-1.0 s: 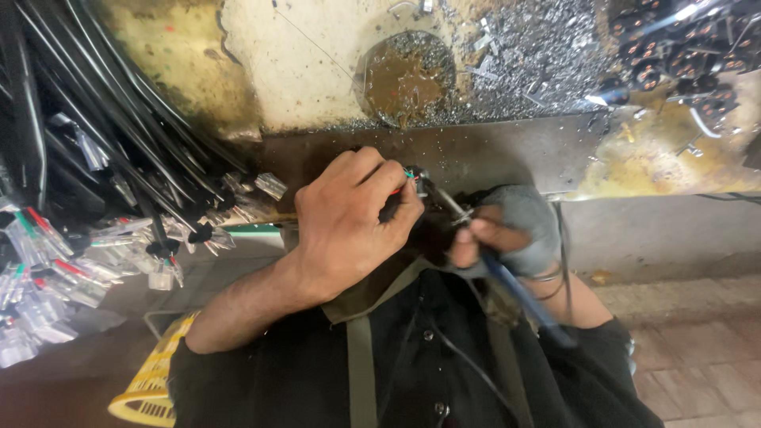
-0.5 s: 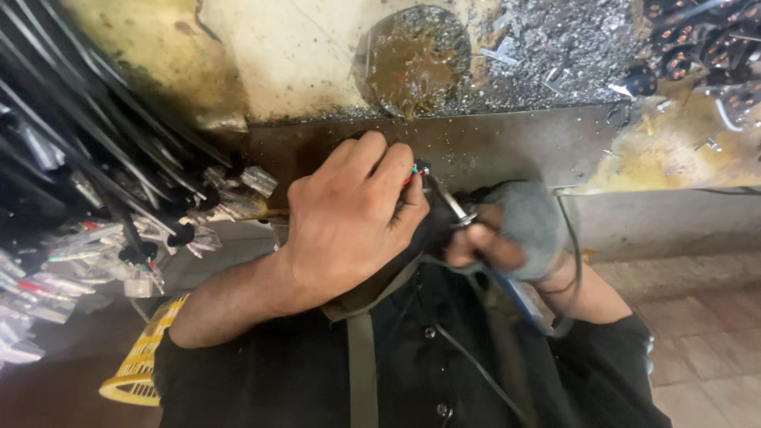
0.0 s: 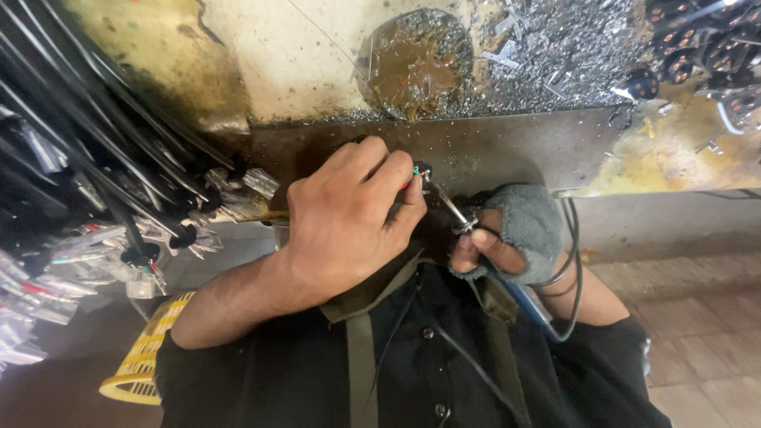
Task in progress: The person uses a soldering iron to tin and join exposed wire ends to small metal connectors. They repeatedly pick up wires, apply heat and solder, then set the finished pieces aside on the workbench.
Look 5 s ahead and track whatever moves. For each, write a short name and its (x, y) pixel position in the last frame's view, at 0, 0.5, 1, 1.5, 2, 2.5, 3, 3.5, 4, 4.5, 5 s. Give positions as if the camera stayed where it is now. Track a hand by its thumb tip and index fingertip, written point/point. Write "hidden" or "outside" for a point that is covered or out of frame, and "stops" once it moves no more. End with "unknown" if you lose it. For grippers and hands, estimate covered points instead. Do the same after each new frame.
blue-handled soldering iron: (490, 257) (488, 250) (519, 232) (596, 172) (535, 185) (626, 145) (488, 200) (482, 188) (470, 185) (571, 192) (548, 193)
black cable with red and green wires: (398, 196) (396, 191) (394, 191) (393, 190) (388, 192) (401, 189) (399, 186) (355, 219) hidden hidden hidden
black cable with red and green wires: hidden hidden hidden hidden hidden hidden hidden hidden hidden (436, 178) (415, 218)
left hand: (417, 181)/(399, 180) (415, 176)/(397, 176) (412, 177)/(393, 181) (412, 173)/(391, 181) (410, 175)/(388, 179) (418, 170)/(397, 181) (412, 173)/(395, 178) (365, 223)/(335, 190) outside (367, 217)/(409, 190) (399, 249)/(386, 234)
right hand: (463, 231)/(470, 236) (468, 223)/(477, 222) (478, 219)/(497, 203) (722, 132)/(674, 96) (527, 170)/(529, 144) (530, 127)/(607, 69) (437, 176)/(469, 157) (434, 175)/(451, 155) (454, 156)/(467, 158) (513, 165)/(568, 144) (463, 172)/(510, 160)

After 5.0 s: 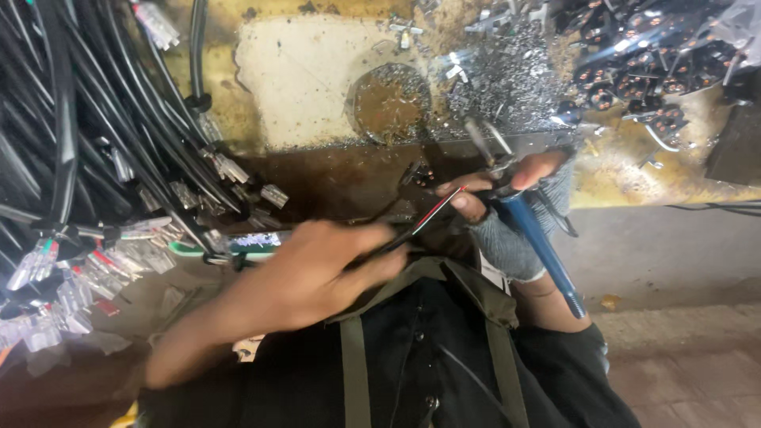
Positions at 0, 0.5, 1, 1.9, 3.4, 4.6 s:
blue-handled soldering iron: (518, 212) (514, 208) (517, 204) (530, 192) (503, 215) (495, 258)
black cable with red and green wires: (404, 235) (396, 219) (400, 226) (364, 222) (397, 222) (369, 217)
left hand: (389, 260)/(380, 251) (409, 215)/(410, 208) (417, 228)/(416, 209) (156, 242)/(142, 249) (427, 222)/(422, 204) (406, 206)/(395, 189)
right hand: (446, 198)/(481, 184) (446, 191)/(503, 166) (451, 198)/(477, 176) (451, 209)/(490, 172) (444, 213)/(493, 185) (467, 229)/(484, 222)

